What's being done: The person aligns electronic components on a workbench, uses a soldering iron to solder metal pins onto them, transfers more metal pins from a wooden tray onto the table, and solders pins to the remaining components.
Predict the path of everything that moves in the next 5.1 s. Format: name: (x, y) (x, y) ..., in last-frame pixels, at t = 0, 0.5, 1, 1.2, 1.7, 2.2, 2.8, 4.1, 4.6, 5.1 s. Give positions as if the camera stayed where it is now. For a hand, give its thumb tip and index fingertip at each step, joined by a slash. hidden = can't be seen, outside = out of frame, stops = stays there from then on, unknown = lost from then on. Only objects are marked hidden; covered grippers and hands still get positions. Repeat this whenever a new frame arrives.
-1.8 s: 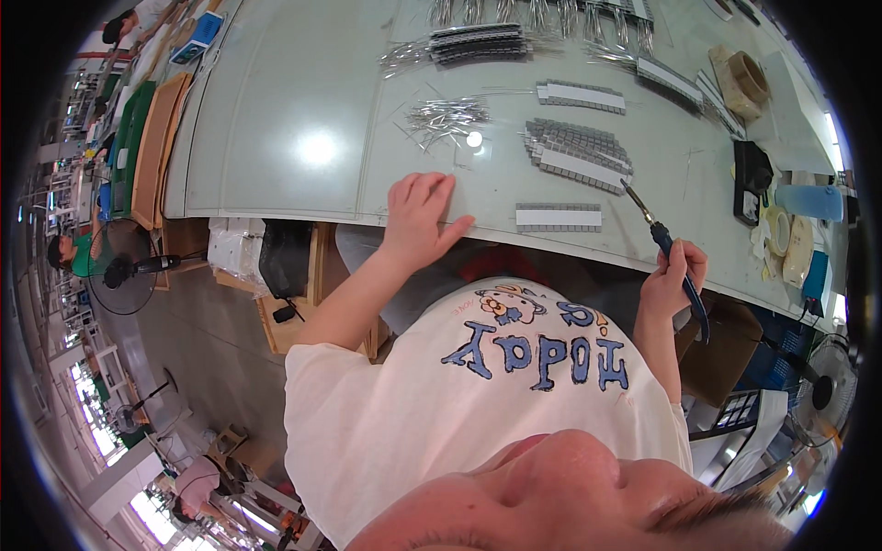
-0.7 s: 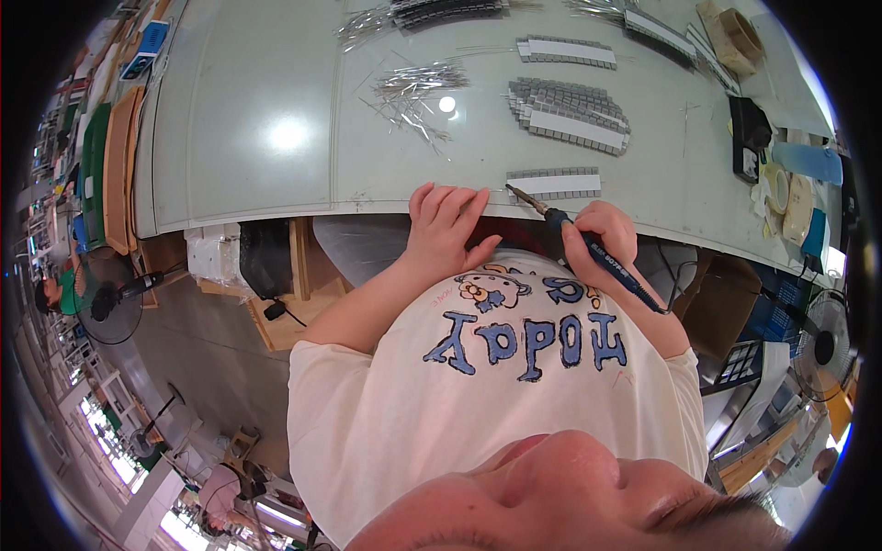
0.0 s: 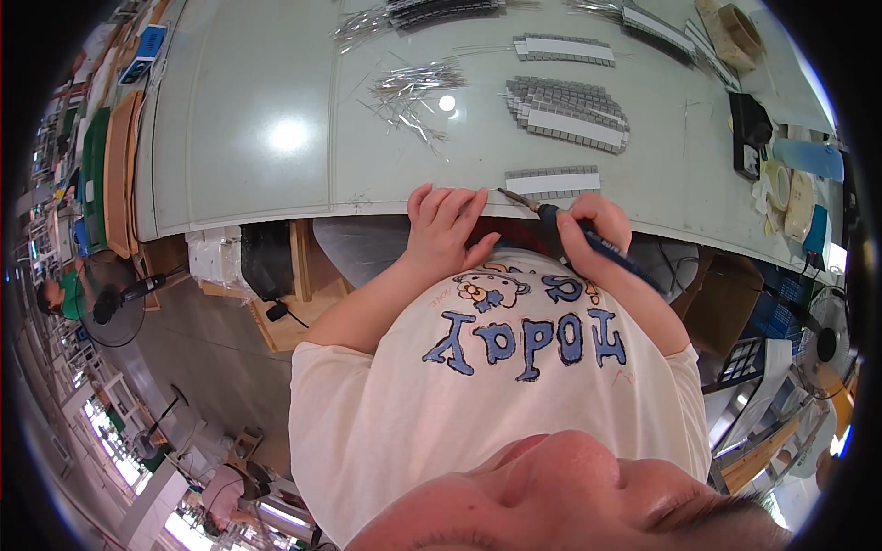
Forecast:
blue soldering iron: (562, 222) (657, 199) (730, 245) (728, 248) (683, 249) (675, 242) (676, 242) stops
left hand: (491, 234)/(484, 195) (548, 222)/(561, 195) (671, 191)/(677, 151) (641, 204)/(652, 167) (559, 232)/(572, 193) stops
right hand: (557, 213)/(576, 216) (662, 194)/(666, 199) (725, 244)/(725, 250) (720, 246)/(722, 251) (663, 241)/(674, 247) (654, 230)/(665, 237) (654, 230)/(666, 238) (656, 226)/(665, 233) stops

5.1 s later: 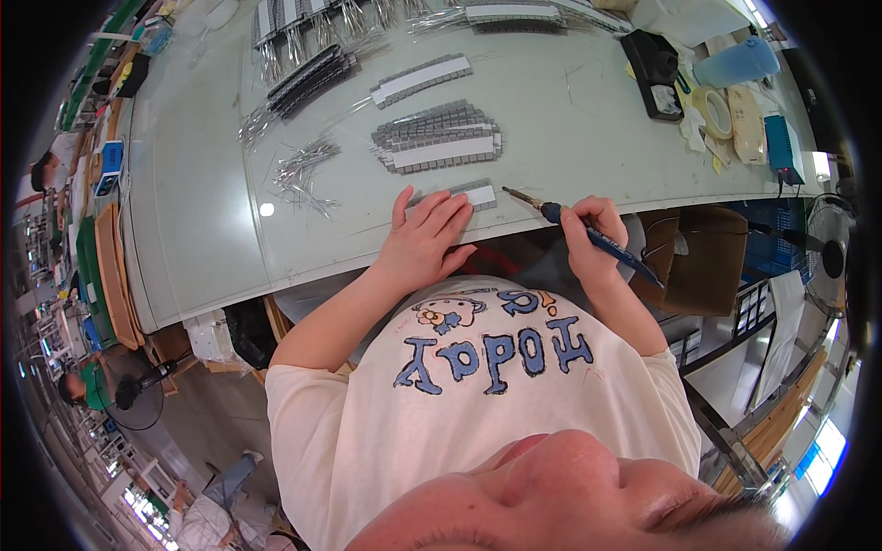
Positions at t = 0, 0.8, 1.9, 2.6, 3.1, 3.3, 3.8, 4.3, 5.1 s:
blue soldering iron: (568, 220) (567, 220) (654, 178) (702, 84) (663, 49) (674, 62) (698, 76) stops
gray and white component strip: (452, 200) (452, 200) (451, 226) (441, 89) stops
wooden tray: hidden hidden hidden (800, 458) (800, 458) (800, 458) (800, 458) (800, 458) (785, 479)
right hand: (563, 210)/(577, 216) (562, 210)/(576, 216) (663, 169)/(665, 179) (692, 72)/(693, 82) (649, 49)/(655, 55) (662, 61)/(669, 62) (764, 228)/(772, 228) (800, 427)/(794, 438) (778, 442)/(771, 423)

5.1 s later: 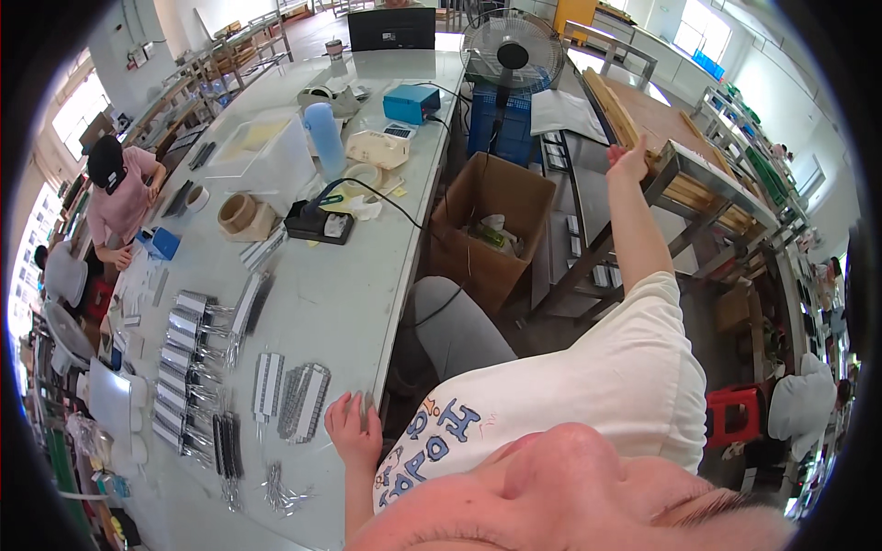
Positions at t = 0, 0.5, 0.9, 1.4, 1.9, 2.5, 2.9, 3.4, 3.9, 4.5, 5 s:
wooden tray: (653, 121) (643, 118) (575, 79) (411, 168) (315, 306) (358, 279) (375, 261) (384, 257) (394, 256) (384, 269) (407, 257)
bunch of metal pins: hidden (660, 134) (597, 79) (453, 82) (331, 181) (381, 225) (390, 214) (390, 209) (353, 242) (288, 286) (290, 312)
left hand: (370, 412)/(359, 399) (368, 412)/(357, 400) (364, 416)/(355, 403) (340, 346)/(319, 318) (333, 372)/(322, 347) (306, 406)/(284, 398) (407, 270)/(359, 242) (390, 252)/(374, 238) (351, 259)/(332, 242) (289, 294)/(279, 276) (291, 312)/(280, 296)
right hand: (641, 132)/(625, 145) (619, 132)/(614, 130) (575, 137)/(562, 132) (562, 201)/(526, 195) (503, 301)/(461, 289) (445, 268)/(437, 258) (438, 286)/(426, 268) (434, 288)/(428, 274) (437, 284)/(426, 268) (454, 280)/(444, 263) (492, 259)/(486, 245)

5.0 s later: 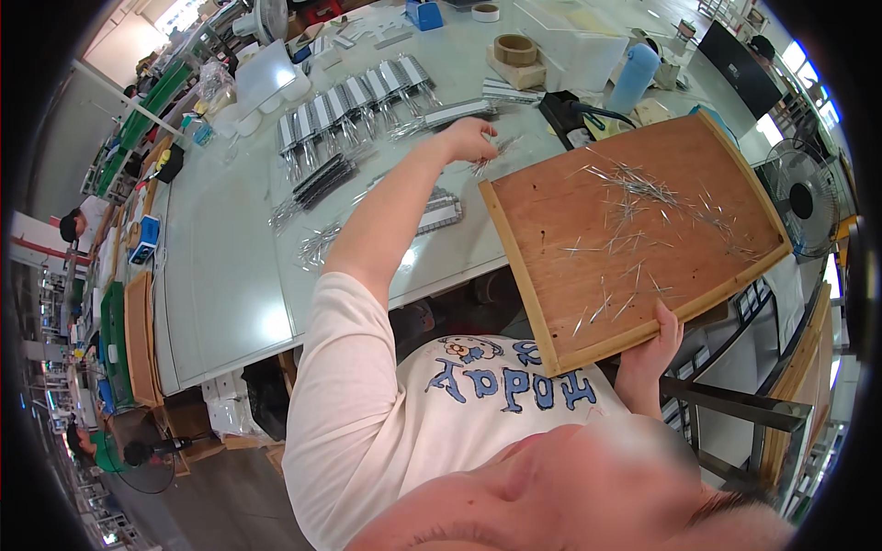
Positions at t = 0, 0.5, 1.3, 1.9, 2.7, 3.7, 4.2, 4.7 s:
wooden tray: (634, 234) (659, 248) (786, 257) (756, 254) (788, 285) (822, 394) (815, 339) hidden
bunch of metal pins: (489, 156) (496, 165) (502, 172) stops
left hand: (491, 156)/(494, 137) (483, 157)/(493, 153) (543, 207)/(553, 195) (683, 284)/(685, 250) (710, 292)/(713, 267) (527, 253)/(536, 238) (509, 280)/(520, 267) (431, 279)/(432, 263)
right hand: (659, 307)/(666, 294) (689, 319)/(685, 305) (779, 330)/(785, 318) (745, 318)/(752, 307) (726, 321)/(738, 315) (824, 379)/(820, 363) (815, 350)/(807, 329) (652, 179)/(642, 174)

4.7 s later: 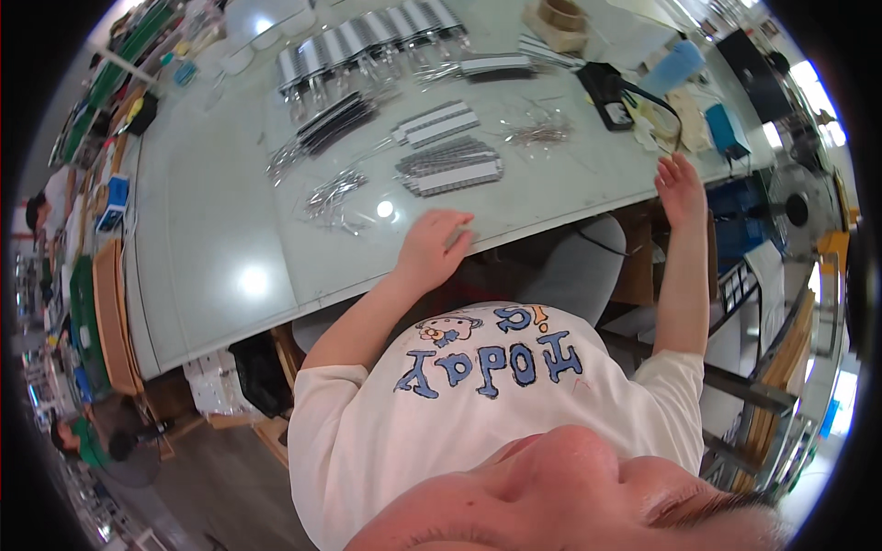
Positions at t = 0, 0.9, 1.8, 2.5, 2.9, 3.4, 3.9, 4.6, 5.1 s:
blue soldering iron: (630, 87) (662, 168) (615, 187) (602, 203) (554, 224) (553, 218) (553, 214) (555, 210) (469, 220)
gray and white component strip: (458, 176) (454, 204) (453, 212) stops
left hand: (466, 236)/(468, 218) (457, 222)/(458, 199) (509, 240)/(503, 208) (497, 238)/(483, 205) (474, 258)/(462, 219) (479, 259)/(465, 219) (478, 258)/(463, 217) (391, 272)/(372, 245) (424, 273)/(402, 234)
right hand: (683, 161)/(673, 154) (674, 176)/(670, 174) (636, 219)/(636, 189) (605, 215)/(614, 205) (557, 224)/(570, 218) (557, 214)/(566, 213) (553, 202)/(564, 206) (561, 197)/(569, 202) (469, 214)/(481, 210)

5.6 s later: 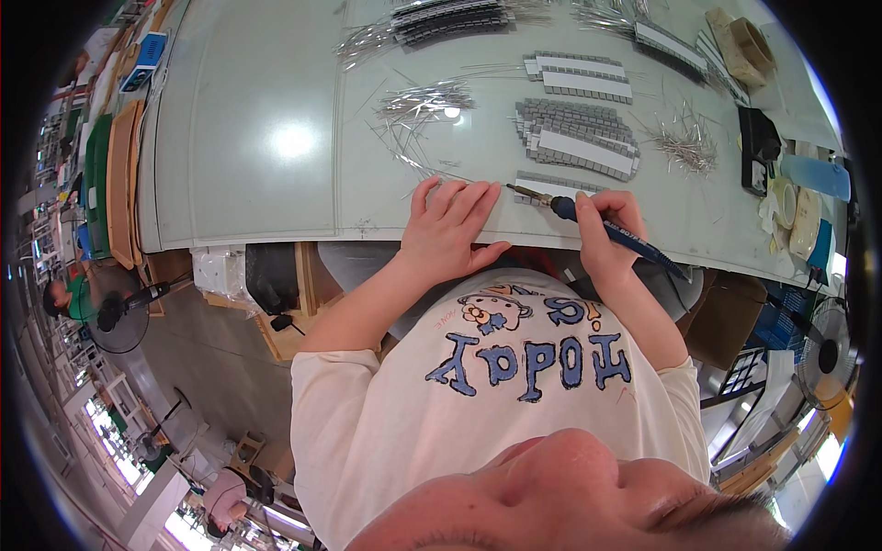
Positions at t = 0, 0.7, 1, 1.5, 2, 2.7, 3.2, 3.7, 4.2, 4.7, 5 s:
blue soldering iron: (576, 214) (663, 220) (699, 247) (729, 259) (722, 256) (753, 288) (747, 289) (751, 292) (750, 289) (750, 286) (731, 274)
gray and white component strip: (562, 191) (562, 193) (565, 226) (606, 90) (583, 91) stops
bunch of metal pins: (685, 146) (685, 146) (685, 146) (685, 146) (685, 146) (709, 172) (710, 181) (714, 177) (715, 181) (712, 196) (706, 193)
left hand: (502, 244)/(494, 189) (552, 253)/(558, 200) (545, 249)/(568, 231) (583, 103)/(604, 87) (658, 147)/(652, 107) (710, 201)/(707, 149) (721, 218)/(719, 165) (716, 203)/(711, 142) (724, 206)/(716, 147) (708, 223)/(711, 172) (598, 217)/(614, 185)
right hand: (579, 202)/(593, 208) (681, 212)/(679, 221) (717, 244)/(713, 253) (745, 261)/(739, 269) (738, 257)/(735, 264) (765, 298)/(758, 301) (759, 295)/(753, 299) (764, 298)/(756, 303) (761, 297)/(756, 300) (762, 292)/(757, 297) (744, 278)/(741, 285)

